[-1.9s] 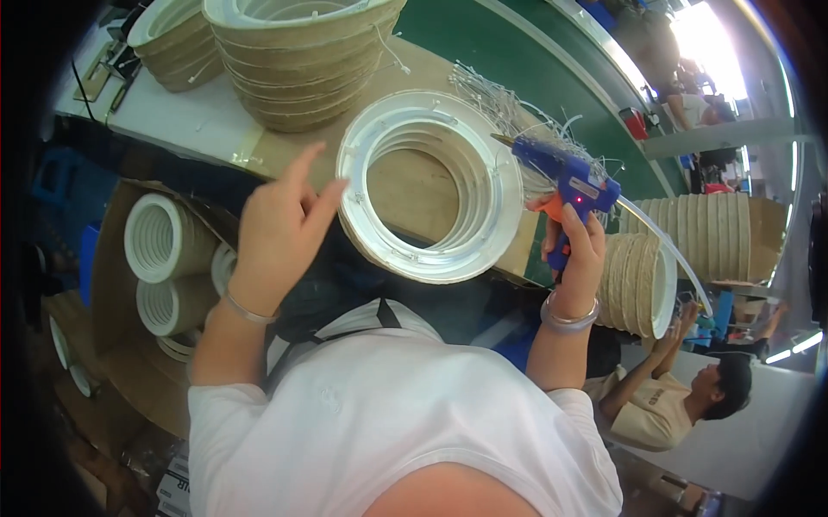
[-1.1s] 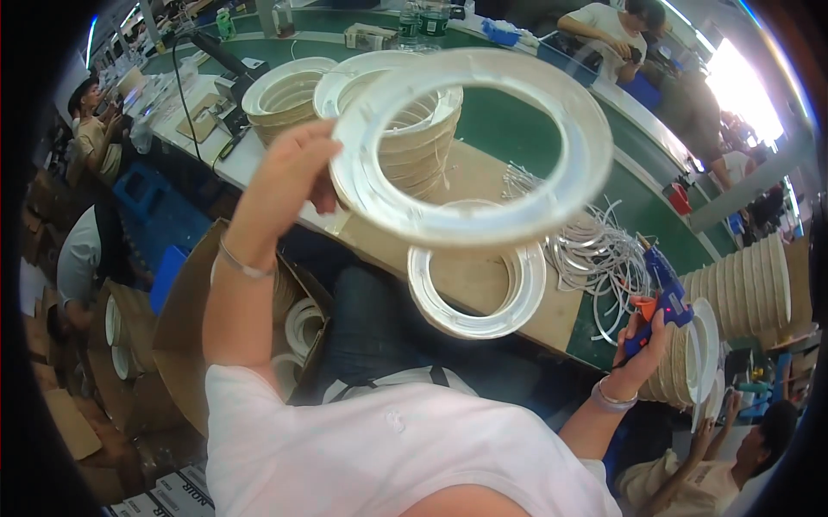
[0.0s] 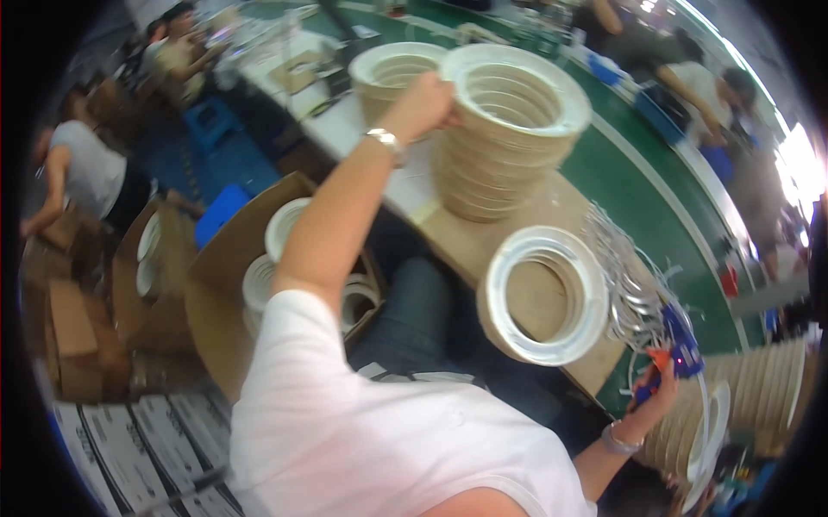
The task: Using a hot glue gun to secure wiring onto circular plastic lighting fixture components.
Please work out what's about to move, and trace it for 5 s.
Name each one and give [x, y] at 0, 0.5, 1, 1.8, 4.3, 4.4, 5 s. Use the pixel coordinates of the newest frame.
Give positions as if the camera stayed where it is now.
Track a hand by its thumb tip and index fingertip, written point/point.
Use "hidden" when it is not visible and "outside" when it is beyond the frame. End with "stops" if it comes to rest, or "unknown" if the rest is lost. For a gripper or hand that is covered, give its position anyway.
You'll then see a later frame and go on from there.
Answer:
blue hot glue gun: [679, 344] [644, 316] [581, 263] [582, 263] [583, 322] [588, 341] [575, 365]
white ring light housing: [514, 89] [508, 110] hidden hidden hidden hidden hidden
left hand: [451, 85]/[451, 99] [419, 117]/[421, 109] [482, 280]/[497, 258] [486, 280]/[499, 253] [485, 271]/[497, 257] [486, 289]/[499, 275] unknown
right hand: [673, 359]/[660, 347] [636, 336]/[625, 332] [574, 283]/[568, 281] [571, 282]/[569, 287] [575, 344]/[570, 336] [584, 366]/[577, 359] [570, 386]/[566, 385]

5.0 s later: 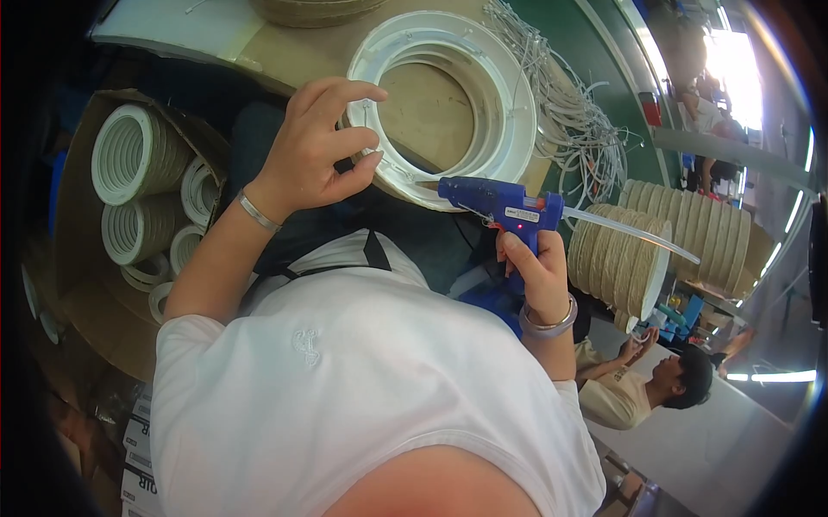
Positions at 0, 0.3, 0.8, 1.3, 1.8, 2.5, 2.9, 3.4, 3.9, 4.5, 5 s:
blue hot glue gun: [507, 207] [508, 201] [519, 199] [567, 211] [561, 225] [548, 215] [554, 217] [554, 215] [570, 161] stops
right hand: [507, 238]/[498, 234] [508, 233]/[500, 232] [512, 228]/[519, 200] [560, 242]/[553, 227] [555, 253]/[547, 235] [540, 241]/[534, 231] [546, 243]/[540, 235] [550, 238]/[548, 224] [558, 182]/[550, 182] stops

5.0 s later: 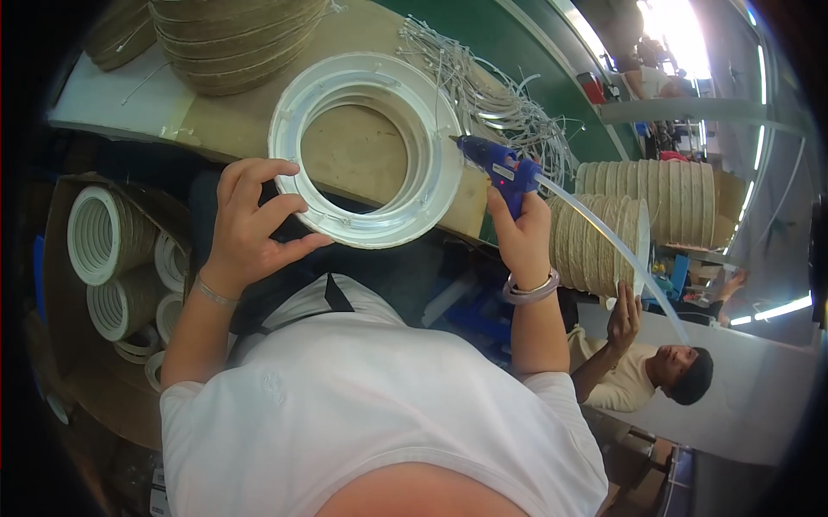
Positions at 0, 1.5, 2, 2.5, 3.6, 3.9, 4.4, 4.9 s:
blue hot glue gun: [503, 165] [467, 108] [462, 108] [470, 108] [465, 110] [473, 106] [496, 120] [540, 179]
right hand: [491, 190]/[491, 190] [457, 132]/[454, 140] [453, 134]/[453, 141] [461, 133]/[456, 139] [455, 135]/[454, 141] [463, 132]/[459, 134] [488, 142]/[472, 147] [538, 199]/[516, 183]

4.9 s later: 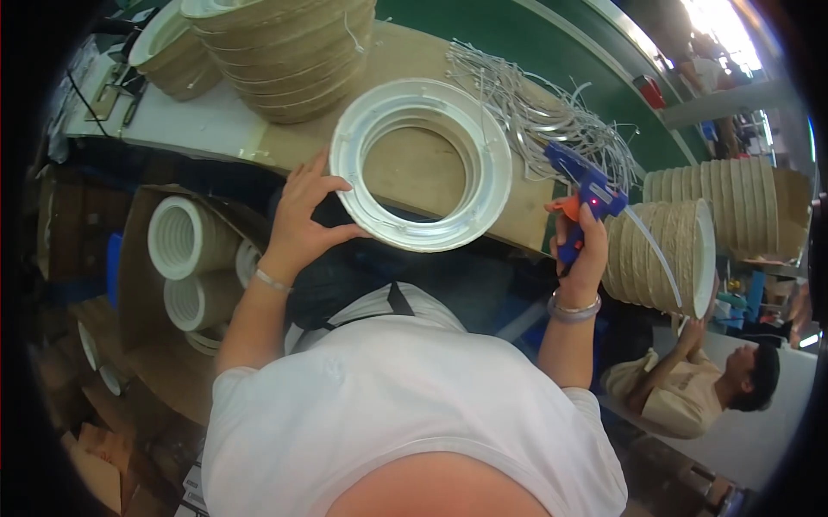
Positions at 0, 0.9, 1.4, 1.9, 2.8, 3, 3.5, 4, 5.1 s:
blue hot glue gun: [590, 185] [628, 202] [618, 201] [516, 160] [436, 122] [439, 122] [443, 128] [434, 172] [432, 175]
white ring light housing: [420, 164] outside outside hidden hidden hidden hidden hidden hidden
left hand: [364, 231]/[341, 188] [213, 10]/outside [242, 3]/outside [295, 142]/[279, 117] [365, 191]/[353, 160] unknown
right hand: [588, 205]/[568, 191] [625, 222]/[608, 205] [613, 216]/[599, 197] [512, 186]/[497, 187] [434, 144]/[432, 151] [435, 145]/[435, 153] [440, 150]/[441, 160] [437, 201]/[432, 199] [434, 205]/[436, 211]

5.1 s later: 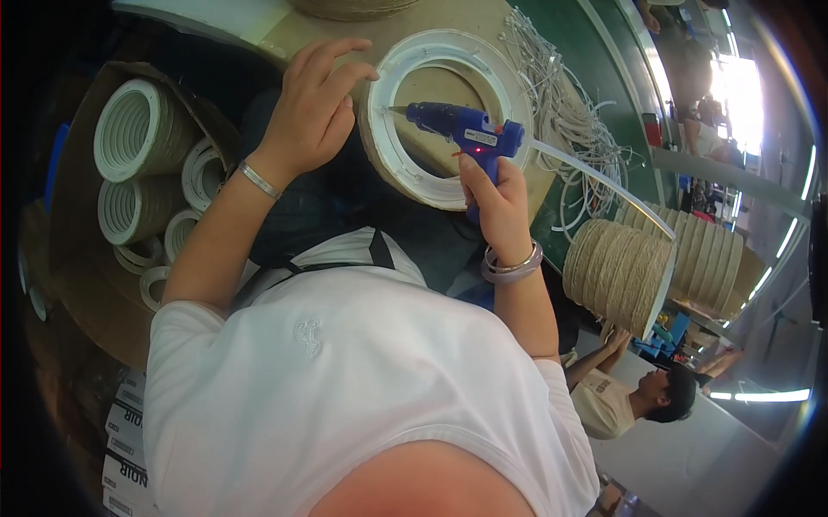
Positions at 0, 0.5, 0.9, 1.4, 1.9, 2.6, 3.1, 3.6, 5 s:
blue hot glue gun: [471, 131] [483, 140] [510, 190] [501, 206] [503, 204] [545, 218] [543, 217] [546, 217] [561, 170]
left hand: [340, 99]/[370, 73] [342, 102]/[375, 78] [362, 146]/[384, 136] [372, 159]/[383, 145] [373, 157]/[382, 145] [377, 154]/[376, 149] [379, 152]/[376, 148] [378, 152]/[374, 148] [366, 159]/[378, 145]
right hand: [464, 162]/[458, 168] [477, 171]/[463, 169] [509, 214]/[492, 211] [500, 229]/[488, 238] [502, 225]/[495, 245] [540, 241]/[528, 231] [536, 237]/[527, 231] [536, 237]/[529, 240] [549, 188]/[538, 188]

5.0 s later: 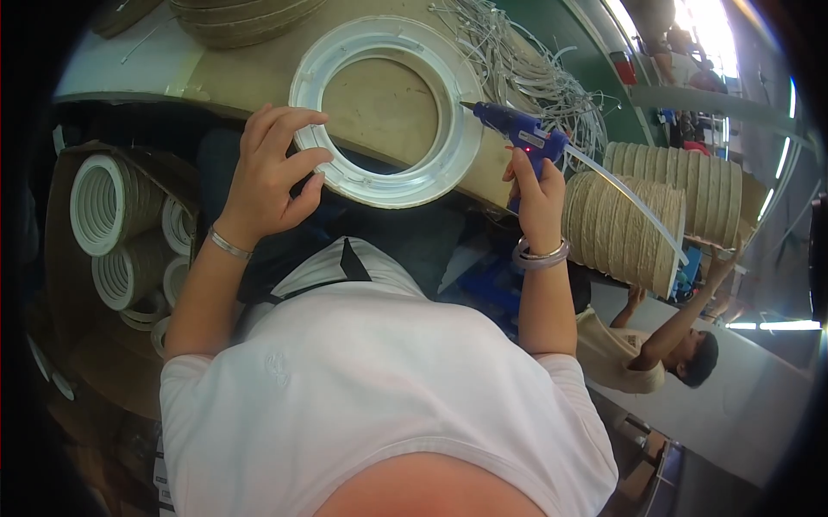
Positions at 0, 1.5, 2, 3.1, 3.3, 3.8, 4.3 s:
blue hot glue gun: [527, 132] [494, 69] [493, 70] [580, 147] [579, 156] [555, 150] [523, 140]
white ring light housing: [386, 112] [386, 112] [386, 112] [391, 110] [401, 106] hidden hidden
left hand: [311, 177]/[319, 159] [299, 183]/[312, 164] [302, 180]/[313, 163] [332, 184]/[310, 142] [327, 184]/[308, 140] unknown
right hand: [517, 154]/[507, 156] [487, 88]/[477, 101] [486, 90]/[482, 111] [577, 162]/[554, 149] [578, 170]/[560, 152] [551, 160]/[531, 152] [521, 151]/[505, 148]

